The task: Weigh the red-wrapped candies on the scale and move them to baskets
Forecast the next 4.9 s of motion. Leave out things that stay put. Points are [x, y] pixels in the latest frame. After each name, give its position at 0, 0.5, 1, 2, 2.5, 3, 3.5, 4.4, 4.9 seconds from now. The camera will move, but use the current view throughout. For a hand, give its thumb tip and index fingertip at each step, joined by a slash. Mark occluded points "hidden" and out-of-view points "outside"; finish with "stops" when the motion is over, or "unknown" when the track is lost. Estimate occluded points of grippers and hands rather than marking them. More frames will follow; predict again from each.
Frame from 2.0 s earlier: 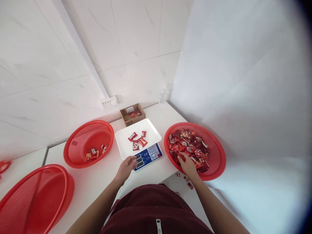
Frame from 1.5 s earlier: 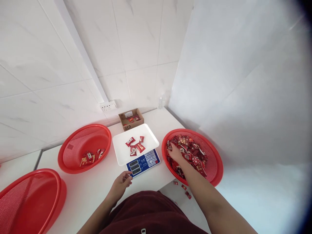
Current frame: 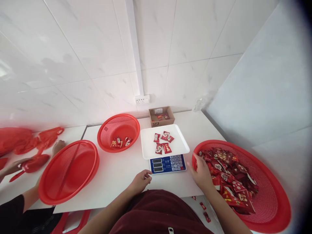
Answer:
red plastic basket: [118, 133] [118, 133] [118, 133] [118, 133] [118, 133] [118, 133] [118, 133] [120, 133] [95, 152]
left hand: [152, 178]/[153, 175] [158, 153]/[160, 151] [168, 137]/[169, 135] [152, 177]/[154, 175] [154, 179]/[155, 176] [153, 180]/[155, 177] [151, 183]/[154, 179] [126, 150]/[120, 141] unknown
right hand: [189, 162]/[192, 153] [196, 187]/[200, 177] [201, 193]/[201, 180] [206, 195]/[203, 183] [205, 168]/[204, 165] [197, 165]/[198, 162] [202, 152]/[202, 152] [197, 182]/[197, 175] [197, 182]/[196, 175]

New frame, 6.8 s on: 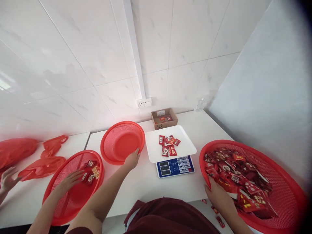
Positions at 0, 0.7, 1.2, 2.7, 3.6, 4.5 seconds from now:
small red and orange candy: [172, 151] [172, 151] [172, 151] [172, 151] [169, 147] [141, 138]
small red candy with white label: [161, 140] [161, 140] [160, 138] [121, 145] stops
right hand: [207, 184]/[207, 177] [208, 184]/[207, 176] [208, 185]/[207, 177] [209, 185]/[207, 176] [208, 185]/[207, 177] [226, 178]/[226, 171]

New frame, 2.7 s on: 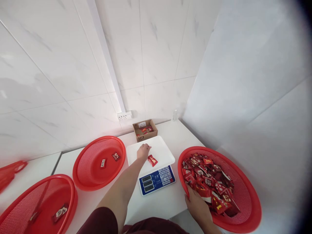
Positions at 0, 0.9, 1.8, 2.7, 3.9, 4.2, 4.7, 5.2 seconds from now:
red and yellow candy packet: hidden hidden hidden [196, 182] [146, 158] stops
small red and orange candy: [153, 161] [150, 160] [123, 154] hidden hidden hidden hidden hidden
left hand: [150, 146]/[149, 148] [154, 168]/[159, 164] [125, 158]/[122, 151] [159, 186]/[157, 178] [149, 189]/[148, 186] [147, 188]/[145, 186] [148, 191]/[146, 189] [140, 193]/[139, 191]
right hand: [188, 194]/[186, 185] [187, 195]/[186, 186] [200, 185]/[200, 177] [202, 175]/[203, 167] [195, 179]/[194, 176] [203, 171]/[201, 170] [163, 158]/[162, 154] [163, 155]/[161, 151]

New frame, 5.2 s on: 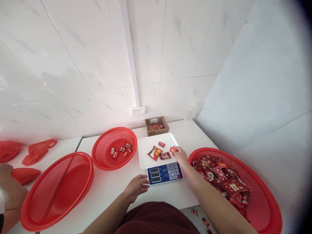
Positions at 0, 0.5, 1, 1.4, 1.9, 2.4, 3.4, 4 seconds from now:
square red candy packet: hidden hidden hidden hidden [203, 173] [200, 174] [147, 164] [150, 161]
small red candy packet: [174, 150] [162, 144] stops
left hand: [149, 179]/[147, 178] [153, 165]/[151, 163] [159, 157]/[157, 155] [152, 173]/[151, 173] [155, 174]/[154, 174] [165, 176]/[164, 176] [150, 166]/[148, 165] [153, 162]/[151, 156]
right hand: [173, 150]/[171, 147] [177, 153]/[178, 147] [204, 187]/[202, 182] [201, 176]/[201, 170] [208, 175]/[208, 174] [206, 172]/[203, 168] [205, 185]/[209, 183] [201, 186]/[204, 181]

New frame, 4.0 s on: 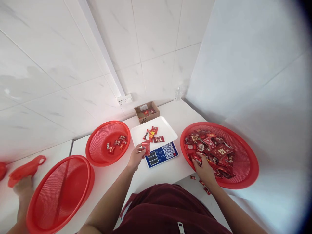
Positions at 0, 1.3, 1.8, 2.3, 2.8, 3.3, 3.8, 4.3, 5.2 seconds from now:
square red candy packet: [145, 148] [161, 132] stops
left hand: [148, 149]/[145, 144] [171, 171]/[169, 173] [168, 170]/[165, 175] [162, 163]/[162, 168] [163, 165]/[161, 169] [163, 165]/[160, 168] [163, 168]/[160, 169] [164, 170]/[161, 170] [163, 173]/[161, 172]
right hand: [194, 159]/[196, 154] [168, 177]/[162, 163] [169, 177]/[175, 186] [201, 152]/[197, 156] [201, 150]/[202, 147] [202, 168]/[198, 156] [213, 144]/[210, 143] [204, 165]/[201, 160] [170, 151]/[170, 147]

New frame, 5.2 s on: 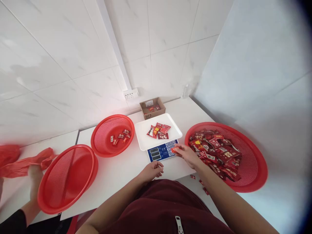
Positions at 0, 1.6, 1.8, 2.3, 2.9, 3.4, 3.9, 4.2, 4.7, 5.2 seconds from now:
red plastic basket: [67, 178] hidden [90, 135] [113, 136] stops
red and yellow candy packet: [153, 132] [153, 132] [153, 132] [153, 132] [151, 132] [116, 136] stops
dark red candy packet: [163, 136] [163, 136] [163, 136] [163, 136] [163, 136] [163, 136] [164, 133] [158, 129] hidden hidden
square red candy packet: [165, 129] [165, 129] [165, 129] [165, 129] [165, 129] [165, 129] [165, 129] [158, 127] hidden hidden
right hand: [174, 148]/[174, 144] [189, 162]/[190, 152] [189, 163]/[190, 152] [189, 162]/[190, 152] [190, 162]/[190, 152] [190, 163]/[189, 153] [190, 163]/[190, 153] [191, 163]/[190, 153] [189, 162]/[189, 152] [200, 164]/[204, 153]

